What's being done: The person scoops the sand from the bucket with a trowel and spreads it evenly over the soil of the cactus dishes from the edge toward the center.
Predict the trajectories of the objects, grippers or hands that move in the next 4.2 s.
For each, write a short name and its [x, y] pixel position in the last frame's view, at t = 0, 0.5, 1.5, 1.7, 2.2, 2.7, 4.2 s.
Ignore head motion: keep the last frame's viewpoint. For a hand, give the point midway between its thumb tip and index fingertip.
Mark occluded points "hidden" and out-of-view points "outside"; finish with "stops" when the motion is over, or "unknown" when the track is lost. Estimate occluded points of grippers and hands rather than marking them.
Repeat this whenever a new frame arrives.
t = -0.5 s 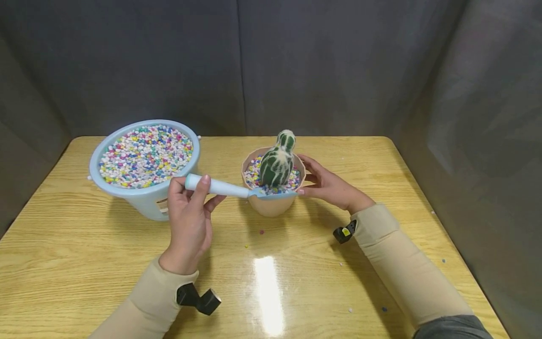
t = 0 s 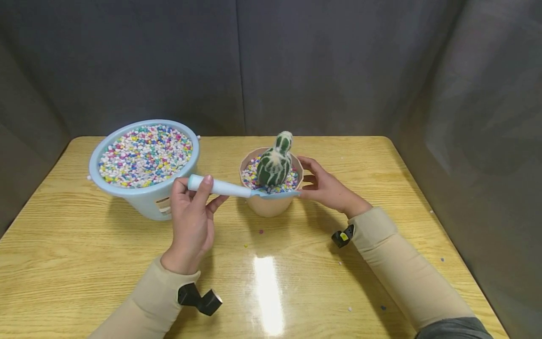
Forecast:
light blue plastic trowel: [244, 192] [248, 192] [258, 190] [259, 191] [259, 192] [261, 190] [265, 183]
left hand: [211, 177] [213, 179] [225, 182] stops

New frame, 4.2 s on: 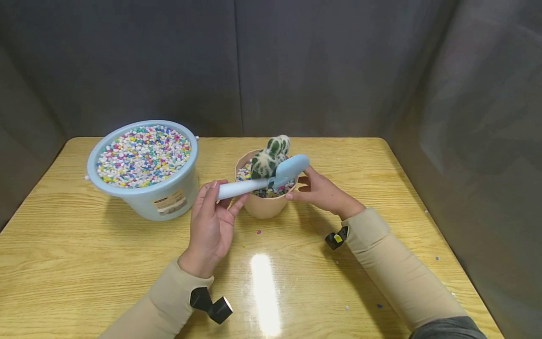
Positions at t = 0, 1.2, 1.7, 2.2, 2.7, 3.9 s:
light blue plastic trowel: [263, 183] [245, 198] [213, 202] [171, 184] [135, 171] [108, 171]
left hand: [223, 181] [211, 183] [175, 189] [129, 173] [94, 166] [73, 165]

